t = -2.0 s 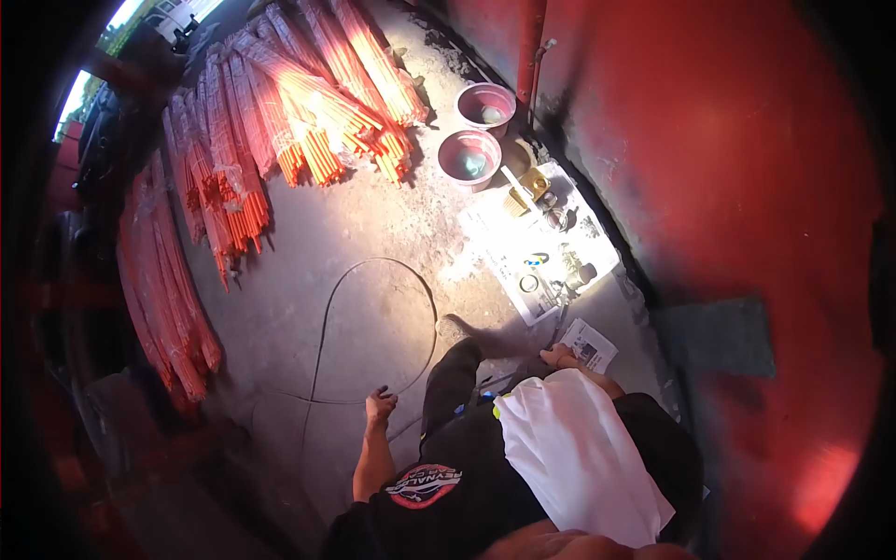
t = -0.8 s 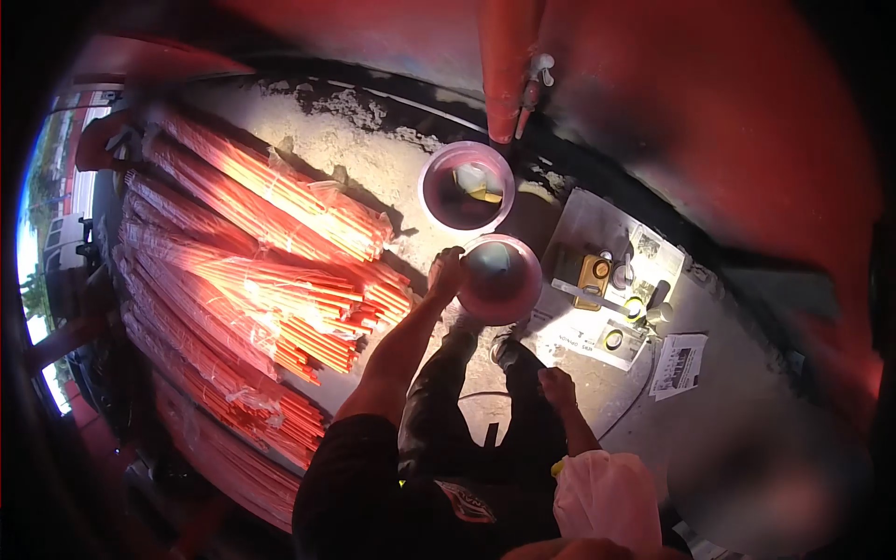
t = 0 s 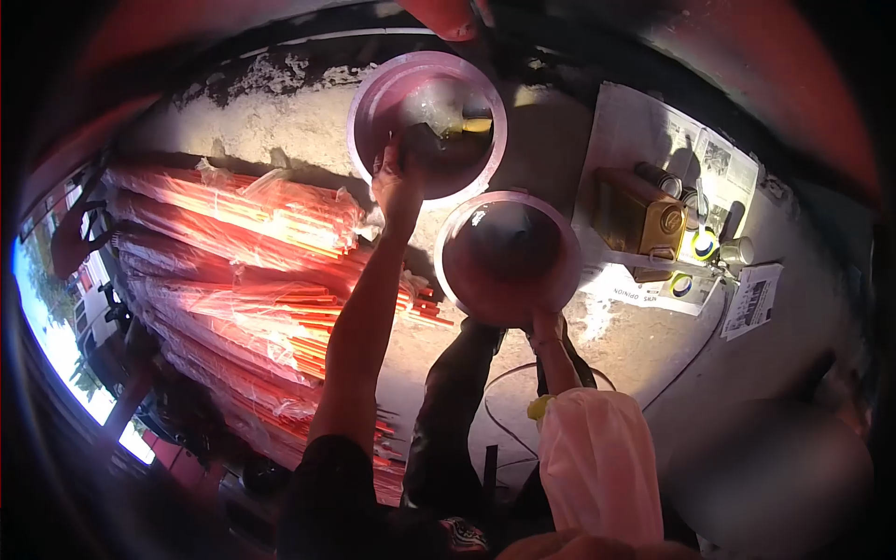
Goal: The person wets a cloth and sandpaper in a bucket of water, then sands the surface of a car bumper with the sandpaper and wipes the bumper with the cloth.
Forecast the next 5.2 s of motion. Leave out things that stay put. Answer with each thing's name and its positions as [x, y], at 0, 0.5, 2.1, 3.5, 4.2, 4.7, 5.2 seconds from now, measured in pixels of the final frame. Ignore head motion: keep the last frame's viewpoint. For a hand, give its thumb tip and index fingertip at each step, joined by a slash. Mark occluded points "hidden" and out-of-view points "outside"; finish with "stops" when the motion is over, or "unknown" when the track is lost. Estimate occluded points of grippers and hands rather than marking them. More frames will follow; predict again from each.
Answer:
pink plastic bucket: [507, 259] [508, 326] [753, 448] [801, 381] stops
left hand: [415, 155]/[399, 134] [491, 399]/[496, 385] [817, 431]/[818, 424] unknown
right hand: [530, 302]/[536, 296] [538, 385]/[543, 374] [745, 455]/[744, 450] [789, 494]/[788, 496] [813, 476]/[814, 478] [812, 490]/[813, 494] [822, 484]/[823, 488]

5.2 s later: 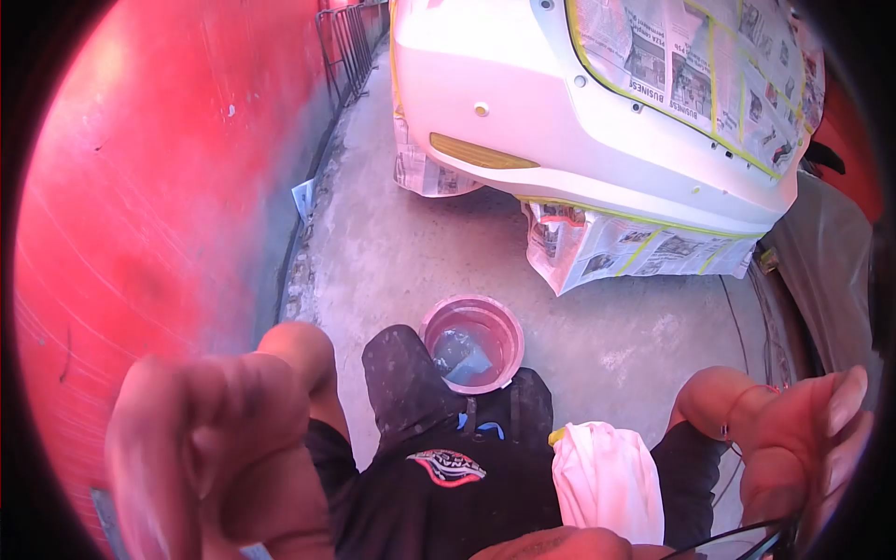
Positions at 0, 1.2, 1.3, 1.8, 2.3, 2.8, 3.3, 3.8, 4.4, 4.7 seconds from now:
blue cloth: [461, 358] [453, 368] [453, 360] [456, 331] [456, 333] [476, 336] [470, 341] [464, 345] [472, 335] [474, 328]
folded gray and tan sandpaper: hidden hidden hidden [474, 320] [487, 320] [484, 334] [488, 339] [478, 342] [480, 334] [479, 341]
left hand: outside [455, 362]/[447, 363] [457, 353]/[453, 356] [450, 330]/[445, 335] [454, 324]/[453, 328] [464, 324]/[476, 334] [477, 386]/[471, 377] [453, 332]/[459, 343] [472, 327]/[481, 340] [462, 354]/[466, 350]

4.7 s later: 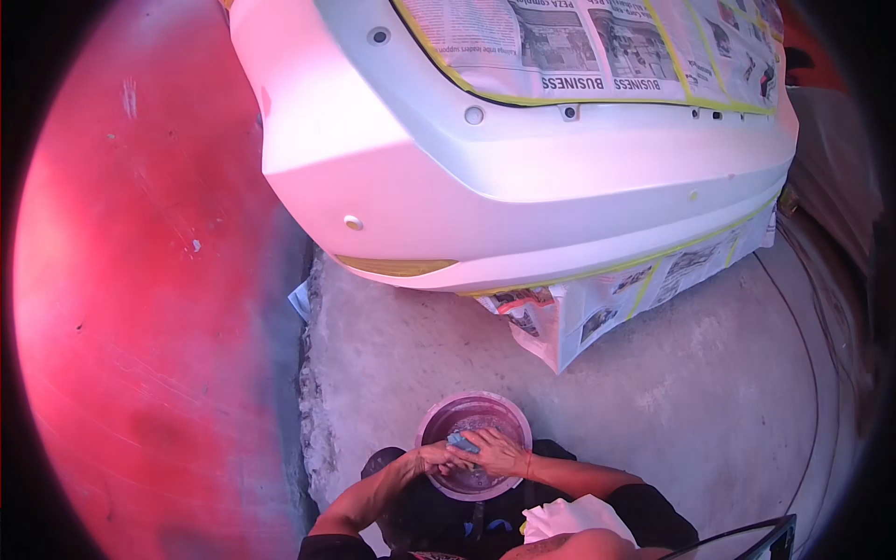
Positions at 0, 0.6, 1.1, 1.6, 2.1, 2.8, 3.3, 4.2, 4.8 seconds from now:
blue cloth: [461, 442] [462, 449] [464, 455] [456, 461] [433, 465] [286, 116] [358, 4] [442, 401] [438, 404]
folded gray and tan sandpaper: [476, 448] [478, 462] [479, 475] [480, 457] [494, 446] hidden hidden [362, 12] [356, 13]
left hand: [461, 464]/[464, 459] [460, 457]/[458, 457] [455, 458]/[454, 446] [461, 465]/[460, 452] [428, 452]/[434, 445] [289, 167]/[281, 125] [355, 29]/[350, 7] [423, 392]/[434, 390] [429, 390]/[437, 392]
right hand: [477, 456]/[454, 443] [473, 457]/[478, 452] [459, 469]/[460, 468] [468, 461]/[473, 458] [487, 452]/[492, 446] [580, 389]/[568, 378] [635, 336]/[610, 326] [382, 19]/[351, 2] [371, 32]/outside

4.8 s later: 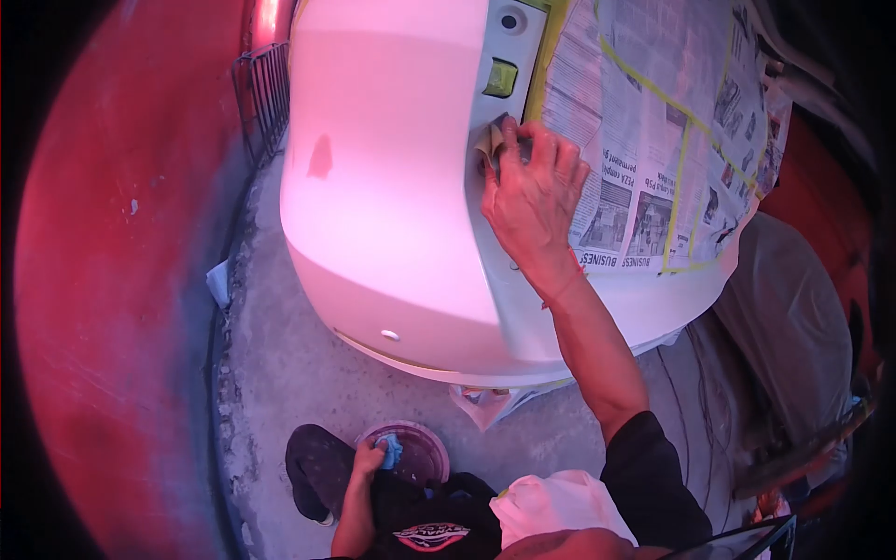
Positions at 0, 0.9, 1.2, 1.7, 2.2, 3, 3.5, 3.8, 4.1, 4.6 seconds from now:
blue cloth: [389, 449] [392, 451] [395, 452] [400, 448] [382, 431] [490, 207] [576, 388] [551, 263] [516, 269] [445, 455]
folded gray and tan sandpaper: [498, 143] [531, 166] [502, 140] [494, 131] [476, 169] [619, 308] [611, 302] [597, 289] [607, 341] [478, 455]
left hand: [383, 438]/[387, 438] [392, 440]/[382, 439] [394, 442]/[386, 440] [399, 439]/[394, 437] [370, 431]/[373, 417] [506, 257]/[503, 218] [544, 418]/[559, 387] [521, 329]/[558, 273] [505, 307]/[510, 279] [448, 448]/[438, 446]
right hand: [501, 179]/[517, 131] [531, 197]/[531, 149] [523, 147]/[507, 112] [515, 141]/[496, 117] [506, 191]/[498, 171] [612, 331]/[609, 297] [608, 305]/[597, 292] [601, 297]/[586, 282] [608, 350]/[595, 337] [482, 457]/[465, 452]

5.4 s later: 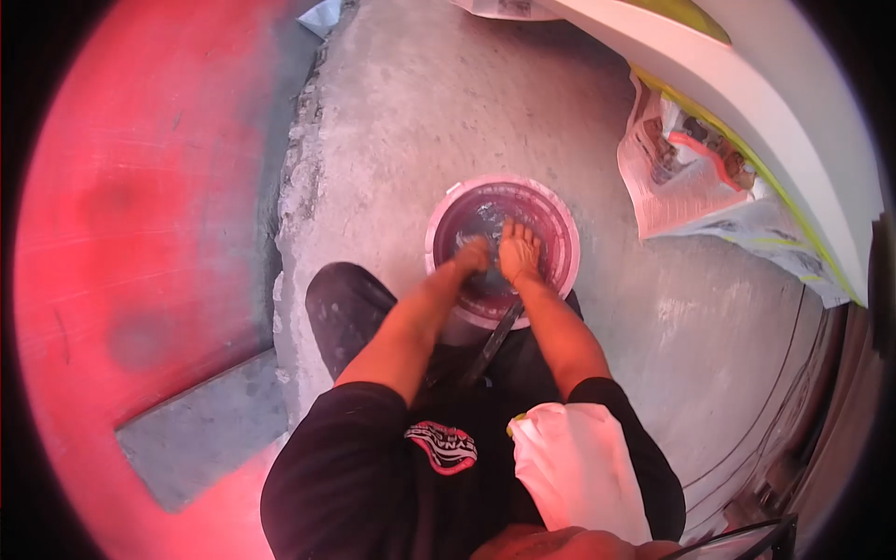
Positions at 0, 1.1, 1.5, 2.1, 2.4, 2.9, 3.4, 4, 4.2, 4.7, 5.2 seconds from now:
blue cloth: hidden [527, 253] [507, 233] [509, 232] [507, 237] [503, 246] [510, 254] [498, 266] [493, 274] [491, 266] [490, 259]
left hand: [491, 261]/[485, 257] [468, 197]/[507, 206] [454, 201]/[506, 203] [437, 206]/[500, 218] [457, 206]/[498, 217] [491, 207]/[506, 220] [518, 255]/[512, 226] [489, 252]/[507, 258] [487, 289]/[492, 288] [473, 252]/[469, 245] [475, 261]/[480, 254]
right hand: [502, 251]/[510, 217] [534, 233]/[529, 231] [515, 225]/[509, 230] [514, 203]/[516, 211] [484, 243]/[488, 235] [509, 213]/[503, 237] [522, 219]/[505, 217] [510, 276]/[496, 234] [502, 278]/[492, 253] [485, 261]/[487, 258] [467, 272]/[477, 273]

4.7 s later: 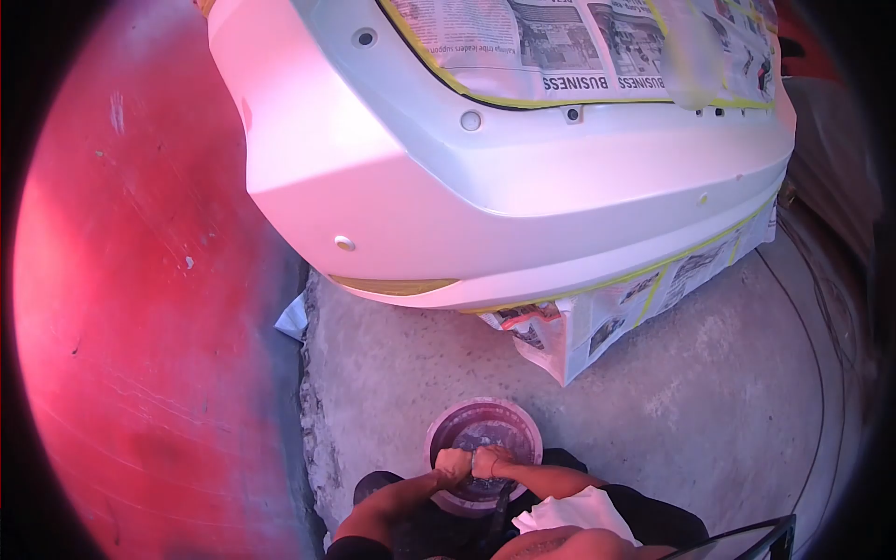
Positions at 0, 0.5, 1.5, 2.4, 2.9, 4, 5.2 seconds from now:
blue cloth: [474, 464] [471, 460] [486, 454] [390, 391] [320, 11] [333, 51] [560, 204]
left hand: [467, 465]/[463, 462] [462, 466]/[463, 460] [484, 468]/[479, 451] [420, 452]/[399, 430] [427, 465]/[423, 456] [476, 470]/[476, 459] [490, 467]/[490, 456]
right hand: [475, 466]/[477, 464] [460, 476]/[469, 474] [482, 460]/[486, 437] [408, 369]/[414, 339] [314, 28]/[328, 17] [362, 63]/[348, 56] [587, 240]/[574, 207]

